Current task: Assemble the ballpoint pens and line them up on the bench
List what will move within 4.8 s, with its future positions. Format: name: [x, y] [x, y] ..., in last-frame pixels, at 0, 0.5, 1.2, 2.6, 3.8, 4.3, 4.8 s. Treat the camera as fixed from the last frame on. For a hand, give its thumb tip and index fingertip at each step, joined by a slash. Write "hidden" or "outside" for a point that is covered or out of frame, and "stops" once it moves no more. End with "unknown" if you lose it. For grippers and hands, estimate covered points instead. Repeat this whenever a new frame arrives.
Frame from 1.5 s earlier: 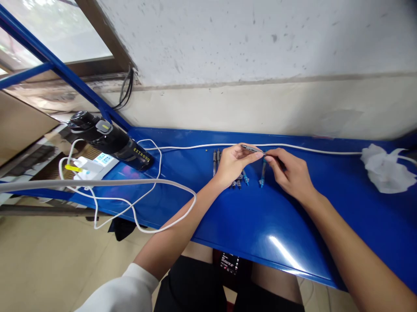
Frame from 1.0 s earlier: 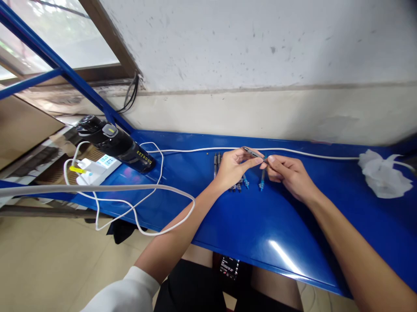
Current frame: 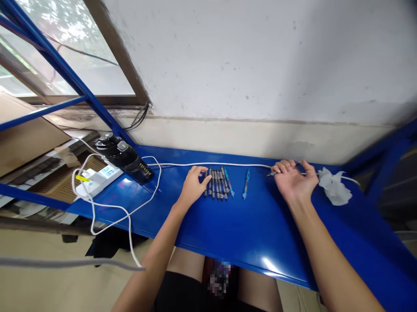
grey ballpoint pen: [283, 171] [282, 175] [282, 169] [249, 186] hidden hidden hidden
grey ballpoint pen: [206, 185] [204, 177] [197, 170] [169, 182] [233, 157] [223, 160] [223, 161]
left hand: [209, 176]/[208, 172] [202, 178]/[203, 173] [204, 169]/[204, 165] [205, 175]/[209, 171] [236, 153]/[243, 149] [229, 157]/[233, 156] [233, 159]/[233, 156]
right hand: [307, 159]/[297, 170] [309, 162]/[298, 175] [305, 156]/[289, 167] [250, 198]/[250, 188] [242, 164]/[239, 164] [234, 169]/[235, 168] [236, 168]/[235, 165]

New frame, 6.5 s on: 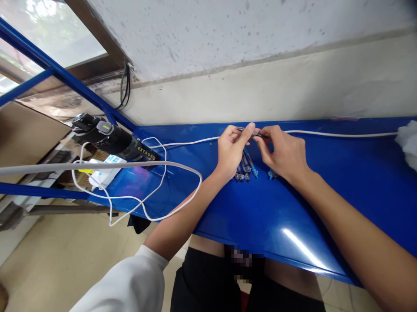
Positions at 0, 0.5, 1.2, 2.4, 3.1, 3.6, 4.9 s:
grey ballpoint pen: [251, 132] [253, 129] [252, 131] [252, 129] [240, 125] [238, 125] [253, 130]
left hand: [255, 123]/[248, 133] [260, 128]/[256, 126] [256, 124]/[249, 133] [261, 128]/[258, 123] [241, 116]/[242, 121] [237, 115]/[239, 120] [257, 126]/[255, 123]

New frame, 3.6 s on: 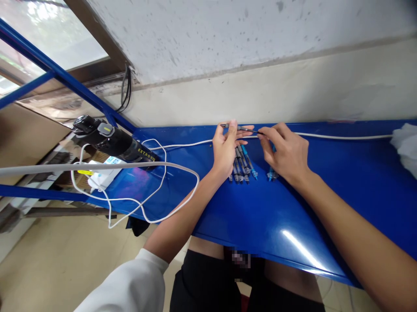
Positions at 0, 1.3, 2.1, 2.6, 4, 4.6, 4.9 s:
grey ballpoint pen: [237, 127] [252, 132] stops
left hand: [236, 117]/[238, 122] [256, 128]/[254, 126] [262, 129]/[254, 129] [258, 129]/[255, 131] [260, 135]/[253, 125] [260, 134]/[252, 124] [261, 134]/[257, 130]

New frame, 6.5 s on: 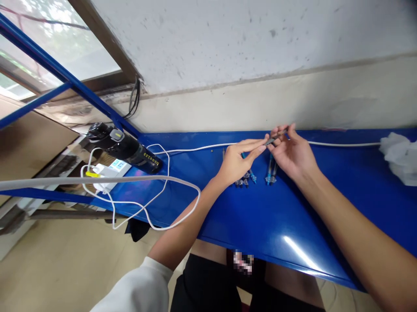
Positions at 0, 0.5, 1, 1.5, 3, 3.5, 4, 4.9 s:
grey ballpoint pen: [275, 138] [301, 146] [302, 147] [295, 137] [304, 166] stops
grey ballpoint pen: hidden [226, 168] [226, 168] [219, 167] [212, 170] [228, 173] [264, 136] [258, 141]
left hand: [268, 148]/[274, 141] [224, 173]/[226, 166] [225, 176]/[232, 169] [217, 173]/[219, 171] [214, 172]/[213, 167] [233, 173]/[238, 170] [269, 145]/[270, 138] [264, 141]/[269, 131]
right hand: [293, 119]/[289, 130] [320, 128]/[315, 140] [323, 130]/[318, 140] [325, 118]/[298, 131] unknown

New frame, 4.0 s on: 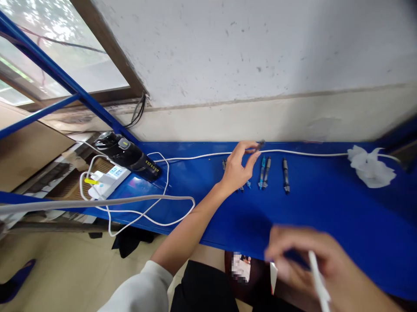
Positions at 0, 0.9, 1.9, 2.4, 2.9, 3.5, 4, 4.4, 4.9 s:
grey ballpoint pen: [255, 146] [251, 150] [248, 153] stops
left hand: [260, 154]/[260, 148] [256, 151]/[260, 142] [254, 150]/[249, 152] [257, 152]/[250, 154] [257, 153]/[254, 149] [254, 152]/[251, 154] [253, 150]/[245, 158] [255, 151]/[250, 152] [254, 150]/[250, 155]
right hand: [276, 240]/[267, 227] [259, 161]/[254, 160] [255, 162]/[254, 161] [254, 163]/[255, 161] [256, 161]/[254, 159] [256, 160]/[256, 159] [254, 162]/[256, 163] stops

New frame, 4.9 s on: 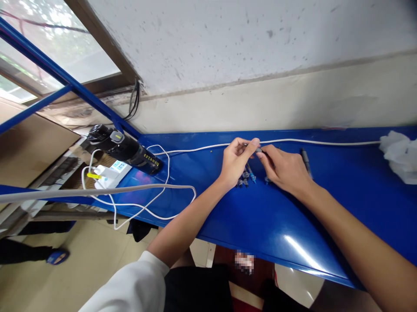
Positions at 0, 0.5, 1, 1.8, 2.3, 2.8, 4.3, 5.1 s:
grey ballpoint pen: [254, 147] [254, 146] [253, 146] [244, 139] [243, 139] [246, 141] [257, 145] [256, 144]
left hand: [260, 140]/[256, 146] [260, 141]/[257, 146] [258, 138]/[251, 150] [241, 130]/[242, 138] [240, 129]/[239, 137] [246, 131]/[243, 139] [259, 142]/[262, 136] [257, 141]/[262, 136]
right hand: [260, 156]/[260, 155] [260, 155]/[260, 152] [259, 155]/[263, 157] [264, 152]/[262, 148] [264, 152]/[262, 147] [263, 152]/[261, 147] [261, 153]/[264, 151] [264, 152]/[262, 150]

